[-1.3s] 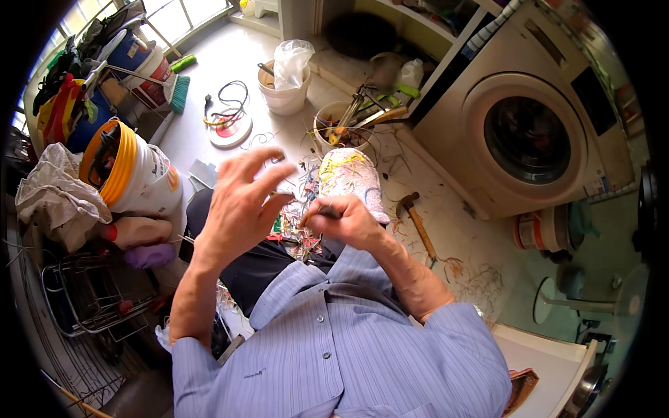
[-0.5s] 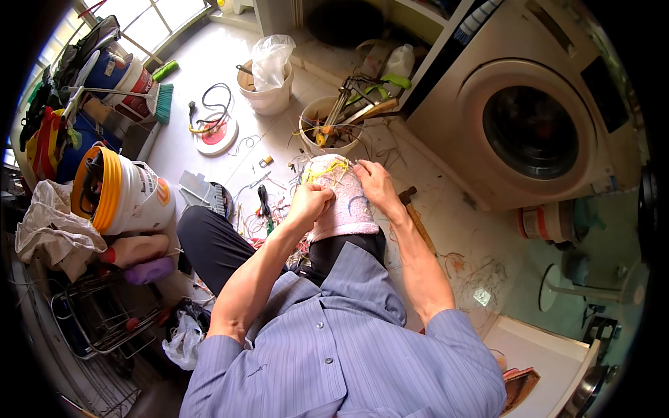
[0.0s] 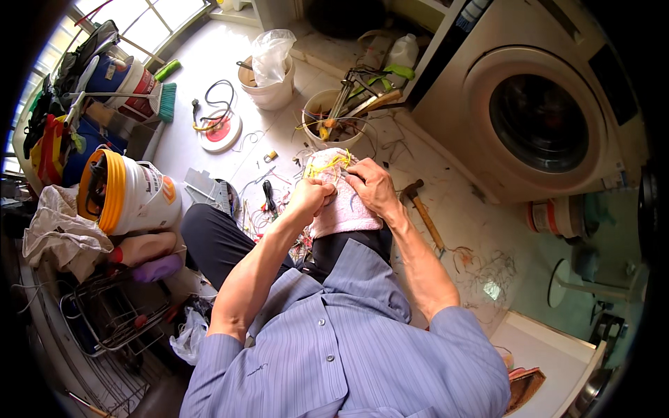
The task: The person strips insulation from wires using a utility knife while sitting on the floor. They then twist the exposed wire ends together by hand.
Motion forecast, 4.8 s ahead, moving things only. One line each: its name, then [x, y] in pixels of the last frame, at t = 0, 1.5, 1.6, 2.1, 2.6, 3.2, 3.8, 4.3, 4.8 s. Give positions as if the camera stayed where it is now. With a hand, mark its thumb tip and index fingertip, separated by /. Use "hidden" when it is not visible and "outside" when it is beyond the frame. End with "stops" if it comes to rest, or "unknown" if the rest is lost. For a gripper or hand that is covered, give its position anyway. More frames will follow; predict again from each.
metal utility knife: hidden [357, 172] [351, 177] [308, 219] [317, 218] [333, 207] [339, 208] [327, 216] [327, 220]
thin grey-white wire: hidden [223, 267] [210, 259] [290, 251] [298, 249] [311, 237] [316, 228] [307, 225] [307, 230]
left hand: [334, 187]/[334, 194] [201, 284]/[202, 292] [191, 278]/[193, 287] [283, 266]/[288, 268] [288, 253]/[297, 254] [293, 237]/[300, 244] [299, 228]/[305, 231] [302, 232]/[306, 230] [303, 238]/[306, 238]
right hand: [350, 177]/[351, 171] [351, 175]/[352, 169] [350, 173]/[353, 167] [292, 215]/[287, 221] [296, 213]/[297, 220] [309, 205]/[314, 215] [318, 208]/[323, 221] [309, 225]/[308, 225] [311, 231]/[308, 233]

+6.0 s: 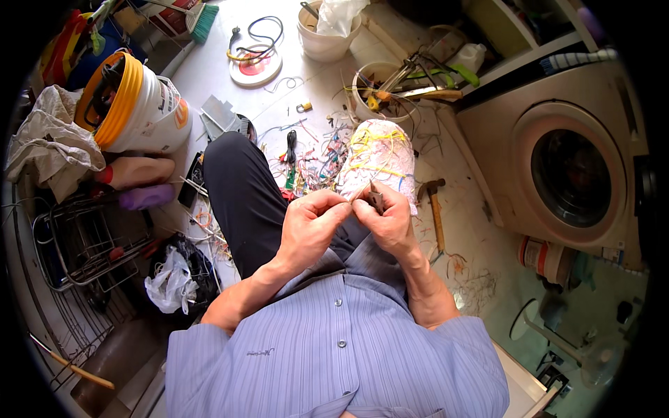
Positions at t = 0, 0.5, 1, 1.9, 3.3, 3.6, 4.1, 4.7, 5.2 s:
metal utility knife: [375, 201] [377, 204] [381, 199] [382, 197] [404, 198] [456, 203] [482, 184] [343, 159] [360, 158]
thin grey-white wire: [351, 201] [354, 202] [358, 202] [357, 202] [330, 200] [254, 155] [270, 150] [300, 142] [319, 166]
left hand: [347, 207]/[351, 210] [348, 204]/[351, 207] [353, 208]/[354, 212] [353, 207]/[356, 207] [276, 151]/[279, 155] [224, 134]/[224, 139] [209, 127]/[207, 143] [263, 144]/[267, 150] [303, 165]/[309, 161]
right hand: [358, 202]/[355, 205] [361, 204]/[360, 204] [363, 200]/[361, 202] [362, 200]/[360, 202] [384, 205]/[383, 205] [453, 184]/[453, 181] [482, 161]/[484, 155] [338, 158]/[331, 136] [333, 170]/[329, 169]

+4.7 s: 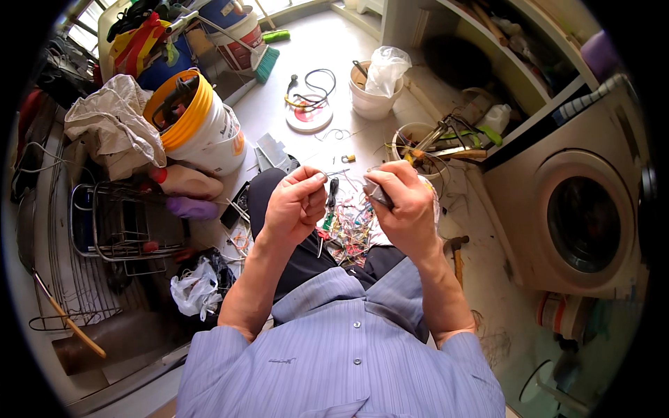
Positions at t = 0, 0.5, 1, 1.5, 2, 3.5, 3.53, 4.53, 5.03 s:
metal utility knife: [377, 193] [390, 197] [390, 208] [391, 212] [451, 203] [485, 203] [487, 204] [388, 205] [409, 224]
thin grey-white wire: [346, 177] [358, 200] [363, 212] [363, 212] [349, 199] [297, 235] [296, 233] [344, 205] [390, 254]
left hand: [317, 175]/[320, 180] [346, 196]/[350, 195] [356, 210]/[360, 210] [348, 208]/[349, 213] [313, 191]/[317, 197] [276, 178]/[278, 182] [267, 176]/[270, 179] [297, 166]/[299, 173] [317, 173]/[317, 180]
right hand: [373, 193]/[371, 174] [368, 204]/[365, 203] [373, 215]/[368, 217] [382, 214]/[381, 212] [437, 198]/[435, 198] [482, 184]/[479, 185] [486, 185]/[483, 185] [369, 208]/[360, 212] [396, 220]/[385, 224]

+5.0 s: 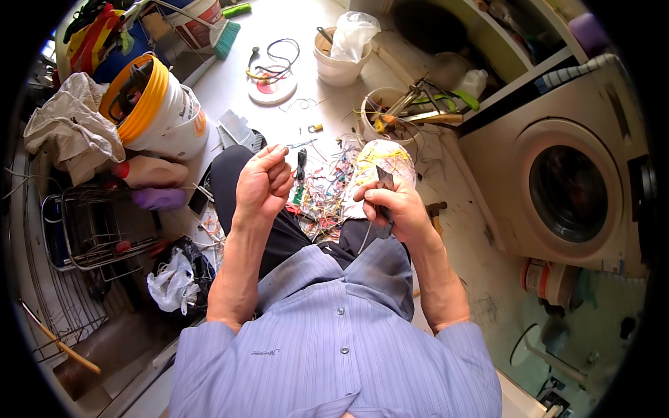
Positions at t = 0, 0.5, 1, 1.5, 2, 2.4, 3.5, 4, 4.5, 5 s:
metal utility knife: [385, 195] [393, 190] [386, 199] [386, 208] [378, 215] [393, 201] [386, 202] [427, 213] [374, 213] [382, 208]
thin grey-white wire: [366, 230] [358, 201] [354, 202] [359, 207] [360, 212] [367, 208] [362, 203] stops
left hand: [280, 147]/[280, 155] [315, 190]/[322, 170] [341, 205]/[347, 203] [353, 214]/[357, 206] [353, 219]/[357, 217] [355, 218]/[356, 216] [354, 208]/[356, 210] [341, 200]/[340, 205] [351, 206]/[351, 202] [351, 210]/[351, 211]
right hand: [370, 192]/[358, 198] [374, 193]/[368, 199] [368, 199]/[365, 195] [364, 210]/[360, 208] [368, 214]/[368, 209] [386, 200]/[386, 194] [371, 203]/[369, 203] [411, 204]/[408, 199] [367, 212]/[362, 199] [373, 206]/[371, 205]

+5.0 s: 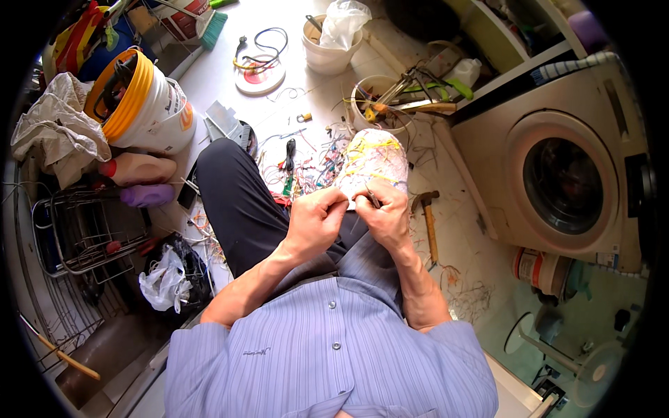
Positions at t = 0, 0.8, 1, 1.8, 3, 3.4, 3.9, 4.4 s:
metal utility knife: [373, 200] [371, 200] [377, 203] [426, 188] [367, 217] [376, 212] [354, 218] [349, 226]
thin grey-white wire: [350, 200] [347, 205] [346, 214] [336, 196] [302, 202] [318, 197] [334, 201] [334, 212]
left hand: [341, 203]/[342, 204] [341, 204]/[342, 204] [343, 206]/[344, 209] [301, 198]/[301, 204] [247, 157]/[255, 161] [253, 163]/[260, 154] [326, 206]/[329, 197] [331, 214]/[331, 214]
right hand: [365, 198]/[363, 197] [362, 201]/[363, 193] [370, 201]/[370, 192] [416, 185]/[418, 179] [346, 215]/[341, 212] [356, 206]/[354, 203] [343, 212]/[340, 204] [340, 224]/[343, 219]

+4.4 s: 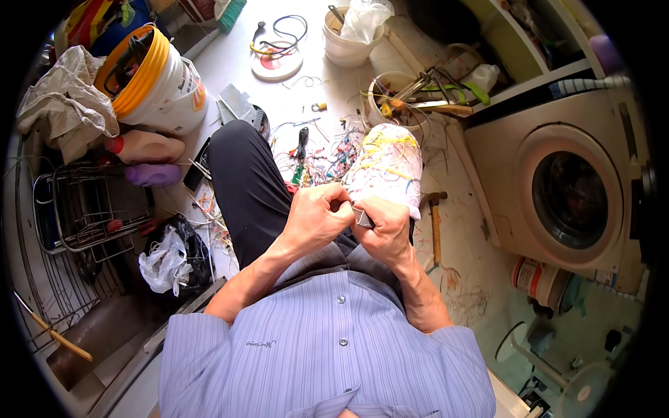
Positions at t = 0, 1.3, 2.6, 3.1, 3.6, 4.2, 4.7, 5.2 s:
metal utility knife: [363, 218] [392, 210] [519, 193] [491, 183] [394, 196] [409, 189] [427, 192] [406, 194]
thin grey-white wire: [349, 204] [363, 204] [419, 191] [436, 167] [366, 181] [375, 186] [377, 193] [373, 181]
left hand: [346, 205]/[345, 205] [338, 210]/[334, 213] [324, 206]/[323, 208] [310, 189]/[323, 185] [355, 191]/[360, 181] [349, 196]/[350, 205] [330, 199]/[328, 210] [332, 159]/[331, 185]
right hand: [354, 216]/[358, 212] [383, 204]/[390, 202] [515, 175]/[510, 175] [478, 165]/[472, 165] [375, 185]/[374, 176] [398, 186]/[401, 178] [418, 188]/[422, 181] [396, 192]/[401, 184]

